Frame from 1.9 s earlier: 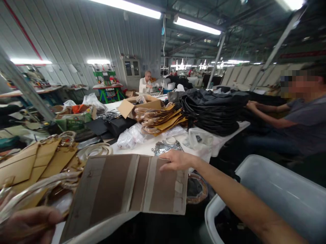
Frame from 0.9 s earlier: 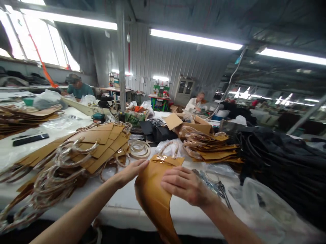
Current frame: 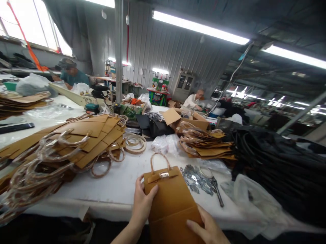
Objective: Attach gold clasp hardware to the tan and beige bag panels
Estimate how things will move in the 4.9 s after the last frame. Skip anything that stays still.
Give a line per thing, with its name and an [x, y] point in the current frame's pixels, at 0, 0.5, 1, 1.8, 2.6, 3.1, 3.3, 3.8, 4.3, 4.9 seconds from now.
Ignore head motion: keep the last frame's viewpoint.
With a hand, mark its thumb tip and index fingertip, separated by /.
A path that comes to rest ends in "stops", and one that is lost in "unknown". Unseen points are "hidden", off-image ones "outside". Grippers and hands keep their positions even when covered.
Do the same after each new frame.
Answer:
tan and beige bag panel with handles: [171, 207] [156, 210] [159, 211] [158, 211] [155, 219] [153, 222] [154, 221] [155, 219] [156, 210] [161, 218]
small gold clasp: hidden hidden hidden [172, 176] [155, 188] [143, 186] stops
left hand: [156, 183]/[145, 173] [147, 181]/[143, 177] [138, 177]/[138, 176] [138, 176]/[138, 173] [138, 183]/[141, 183] [136, 183]/[139, 181] [137, 184]/[140, 180] [138, 185]/[142, 181] [140, 182]/[139, 181] [140, 181]/[140, 182]
right hand: [187, 218]/[182, 201] [170, 212]/[175, 196] [177, 179]/[174, 176] [174, 176]/[171, 177] [156, 187]/[157, 185] [143, 188]/[144, 185] [143, 188]/[143, 185] [141, 187]/[140, 187] [156, 178]/[156, 173] [167, 172]/[168, 173]

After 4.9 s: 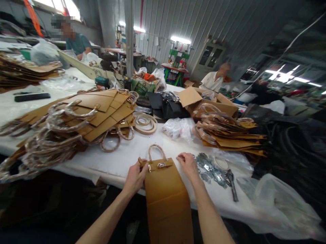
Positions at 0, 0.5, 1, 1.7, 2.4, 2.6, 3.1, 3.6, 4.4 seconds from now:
small gold clasp: [178, 159] [182, 174] [172, 175] [172, 175] [172, 165] [172, 164] [170, 165] stops
left hand: [148, 163]/[148, 163] [145, 167]/[147, 163] [157, 171]/[157, 170] [177, 162]/[178, 164] [165, 162]/[162, 161] [168, 159]/[161, 160] stops
right hand: [177, 157]/[178, 158] [183, 175]/[181, 178] [174, 178]/[170, 179] [174, 177]/[171, 174] [173, 166]/[173, 163] [173, 166]/[172, 164] [171, 167]/[170, 165] [170, 167]/[169, 166] [170, 167]/[168, 163]

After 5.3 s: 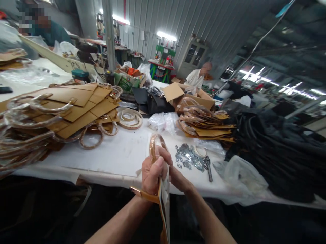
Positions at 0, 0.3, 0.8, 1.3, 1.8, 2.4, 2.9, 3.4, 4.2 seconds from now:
tan and beige bag panel with handles: [164, 200] [168, 199] [161, 195] [155, 190] [154, 189] [153, 184] [153, 183] [153, 181] [156, 180]
left hand: [160, 158]/[162, 180] [149, 157]/[161, 165] [135, 156]/[144, 164] [135, 171]/[136, 162] [139, 170]/[139, 164] stops
right hand: [171, 165]/[163, 168] [191, 163]/[177, 164] [172, 161]/[178, 150] [160, 153]/[169, 145] [160, 155]/[164, 151] [161, 154]/[160, 150] [160, 154]/[159, 151] [160, 154]/[159, 150] [185, 155]/[181, 153]

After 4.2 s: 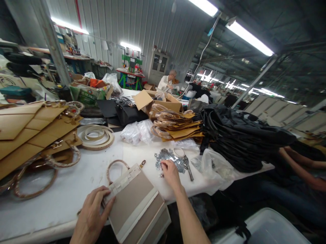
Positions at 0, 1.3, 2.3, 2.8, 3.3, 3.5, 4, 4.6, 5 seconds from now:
tan and beige bag panel with handles: [137, 205] [131, 223] [132, 222] [134, 219] [134, 211] [136, 210] [136, 209] [135, 215] [136, 217]
small silver backing plate: [161, 164] [124, 187] [104, 203] [104, 204] [106, 200] [110, 197] [107, 200] [109, 201] hidden
small silver backing plate: hidden hidden hidden hidden hidden hidden [164, 168] [152, 166] [142, 173]
left hand: [114, 199]/[110, 193] [112, 205]/[107, 197] [111, 208]/[105, 201] [108, 207]/[107, 198] [113, 202]/[109, 192] [113, 202]/[109, 193] [113, 201]/[110, 193] [110, 205]/[115, 193] [134, 185]/[132, 177]
right hand: [164, 164]/[160, 162] [124, 189]/[126, 187] [107, 200]/[109, 203] [110, 200]/[111, 197] [165, 165]/[164, 165] [163, 166]/[163, 166] [165, 164]/[165, 166] [153, 167]/[153, 167] [144, 175]/[143, 175]

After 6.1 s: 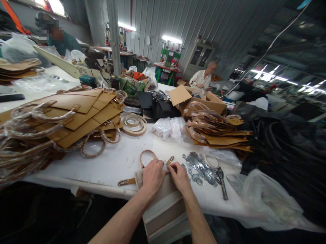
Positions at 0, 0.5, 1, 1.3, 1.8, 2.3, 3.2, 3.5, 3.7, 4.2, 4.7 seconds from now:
tan and beige bag panel with handles: [164, 205] [163, 206] [163, 205] [163, 207] [162, 207] [161, 208] [159, 198] [167, 196] [165, 205] [163, 207] [161, 208]
dark metal hand tool: [223, 184] [223, 184] [223, 184] [223, 184] [223, 184] [223, 184] [223, 184] [223, 184] [224, 178] [226, 180] [178, 170]
left hand: [166, 169]/[162, 166] [166, 170]/[163, 168] [166, 169]/[163, 168] [167, 173]/[163, 166] [163, 173]/[162, 167] [160, 172]/[163, 167] [160, 178]/[168, 172] [159, 177]/[167, 173] [163, 179]/[168, 170] [164, 183]/[165, 172] [164, 182]/[165, 171]
right hand: [169, 166]/[169, 168] [171, 167]/[170, 170] [171, 168]/[170, 170] [172, 168]/[169, 169] [168, 167]/[166, 169] [167, 168]/[167, 167] [181, 168]/[183, 162] [217, 173]/[220, 169] [219, 176]/[224, 175] [223, 175]/[225, 176] [185, 156]/[184, 165]

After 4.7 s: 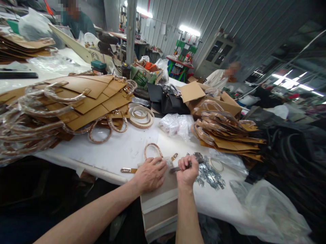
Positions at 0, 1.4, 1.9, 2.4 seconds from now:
dark metal hand tool: [182, 167] [182, 160] [181, 154] [172, 151]
left hand: [166, 177]/[169, 167] [166, 176]/[164, 157] [170, 176]/[166, 160] [168, 172]/[166, 161]
right hand: [192, 155]/[190, 163] [186, 150]/[183, 161] [189, 140]/[185, 151] [166, 142]/[169, 154]

